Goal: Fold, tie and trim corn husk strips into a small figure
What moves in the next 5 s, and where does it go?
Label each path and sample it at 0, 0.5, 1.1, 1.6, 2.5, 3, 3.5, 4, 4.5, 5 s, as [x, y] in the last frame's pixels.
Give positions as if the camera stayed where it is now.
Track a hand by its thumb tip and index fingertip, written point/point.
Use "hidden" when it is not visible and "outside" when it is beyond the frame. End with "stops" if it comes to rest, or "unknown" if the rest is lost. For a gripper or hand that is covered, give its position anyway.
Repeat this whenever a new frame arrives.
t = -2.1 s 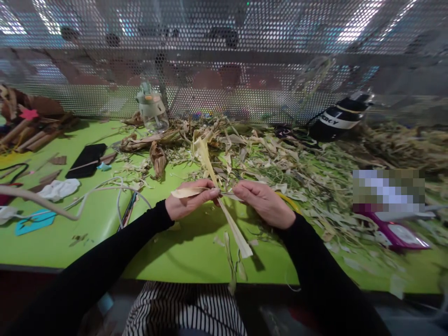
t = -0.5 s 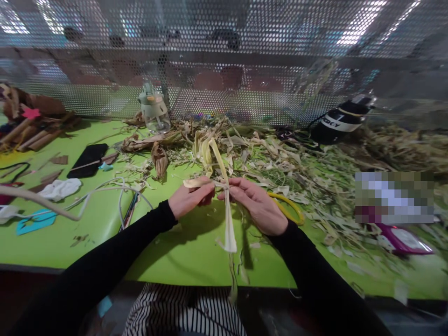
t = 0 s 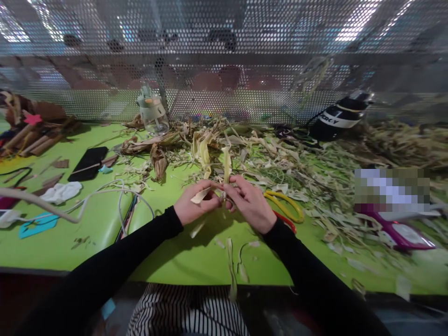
pale corn husk strip bundle: [223, 189] [221, 190] [223, 191] [215, 187] [224, 199] [220, 193] [220, 193] [214, 186] [216, 188] [214, 194]
left hand: [224, 199]/[223, 191] [222, 201]/[221, 201] [225, 197]/[220, 192] [221, 192]/[215, 190] [225, 205]/[223, 212] [222, 197]/[222, 194] [221, 195]/[221, 195] [217, 186]/[213, 182] [219, 190]/[213, 184] [214, 200]/[212, 196]
right hand: [223, 187]/[223, 188] [220, 188]/[219, 185] [228, 182]/[225, 182] [221, 191]/[220, 193] [225, 196]/[237, 213] [225, 189]/[228, 195] [221, 193]/[223, 200] [216, 203]/[206, 200] [221, 186]/[221, 189] [219, 196]/[219, 199]

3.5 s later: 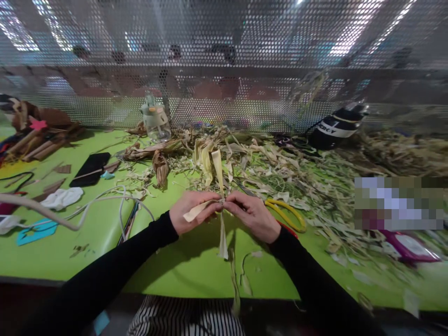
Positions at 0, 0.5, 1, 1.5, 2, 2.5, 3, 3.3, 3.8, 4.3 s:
pale corn husk strip bundle: [222, 201] [216, 194] [218, 195] [216, 202] [222, 200] [216, 201] [223, 201] [223, 201] [226, 217] [224, 213]
left hand: [223, 203]/[222, 203] [219, 194]/[215, 190] [221, 198]/[215, 192] [215, 208]/[214, 203] [225, 207]/[218, 211] [225, 214]/[218, 217] [228, 209]/[222, 216] [225, 207]/[220, 216] [227, 219]/[222, 226] [224, 214]/[225, 218]
right hand: [223, 202]/[225, 208] [218, 211]/[208, 208] [223, 194]/[223, 197] [221, 204]/[221, 207] [228, 193]/[225, 190] [219, 205]/[216, 204] [224, 201]/[225, 200] [227, 200]/[220, 195] [233, 211]/[218, 207] [230, 211]/[227, 214]

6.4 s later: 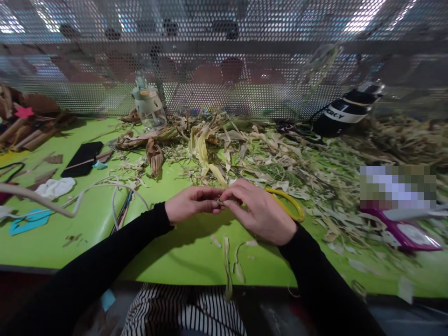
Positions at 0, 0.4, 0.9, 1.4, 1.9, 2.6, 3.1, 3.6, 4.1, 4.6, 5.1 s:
pale corn husk strip bundle: [221, 200] [223, 196] [221, 189] [223, 185] [218, 177] [214, 183] [215, 192] [222, 213] [218, 202] [211, 184] [209, 181]
left hand: [224, 205]/[230, 198] [223, 205]/[222, 198] [224, 200]/[223, 197] [223, 190]/[224, 185] [217, 183]/[212, 175] [222, 190]/[216, 181] [227, 198]/[217, 199] unknown
right hand: [227, 198]/[224, 202] [224, 198]/[225, 204] [228, 196]/[224, 198] [227, 189]/[224, 191] [214, 192]/[216, 205] [225, 180]/[226, 196] [226, 185]/[221, 190] [216, 196]/[223, 204] [227, 182]/[228, 188] [212, 197]/[219, 207] [211, 203]/[223, 215]

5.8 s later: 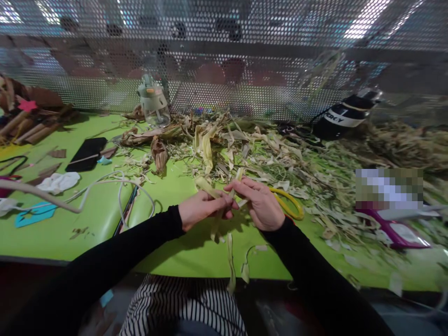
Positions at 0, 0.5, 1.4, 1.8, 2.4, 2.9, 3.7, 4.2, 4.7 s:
pale corn husk strip bundle: [227, 195] [221, 189] [227, 198] [231, 214] [236, 219] [223, 188] [221, 187] [228, 192] [223, 190]
left hand: [237, 196]/[235, 207] [231, 191]/[226, 189] [231, 200]/[227, 209] [235, 214]/[243, 223] [243, 215]/[243, 227] [224, 188]/[230, 183] [219, 185]/[224, 198] [231, 199]/[228, 189] [226, 196]/[222, 191]
right hand: [231, 181]/[227, 191] [231, 182]/[232, 190] [235, 179]/[226, 193] [231, 184]/[223, 189] [224, 186]/[225, 193] [229, 183]/[231, 188] [224, 187]/[227, 189] [232, 182]/[235, 185] [228, 192]/[239, 208]

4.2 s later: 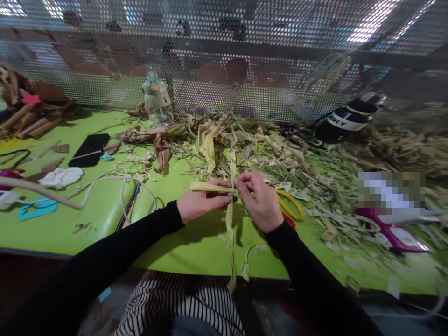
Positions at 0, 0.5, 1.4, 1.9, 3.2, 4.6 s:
pale corn husk strip bundle: [231, 191] [226, 189] [231, 191] [230, 186] [220, 176] [221, 177]
left hand: [234, 198]/[231, 188] [229, 195]/[225, 191] [234, 198]/[227, 206] [234, 198]/[230, 209] [222, 181]/[223, 180] [223, 186]/[224, 193]
right hand: [235, 181]/[238, 185] [231, 191]/[242, 207] [236, 184]/[233, 189] [226, 185]/[230, 193] [220, 182]/[217, 168] [225, 175]/[223, 180]

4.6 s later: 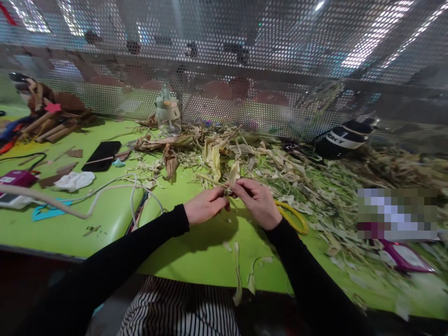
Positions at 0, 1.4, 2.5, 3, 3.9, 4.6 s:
pale corn husk strip bundle: [227, 188] [230, 187] [230, 198] [226, 195] [231, 199] [231, 193]
left hand: [229, 196]/[230, 204] [232, 189]/[224, 185] [242, 204]/[229, 198] [232, 201]/[223, 195] [234, 207]/[231, 209] [241, 202]/[233, 208]
right hand: [231, 186]/[229, 191] [235, 203]/[237, 204] [236, 198]/[236, 200] [235, 205]/[233, 205] [238, 200]/[234, 199] [240, 202]/[231, 196]

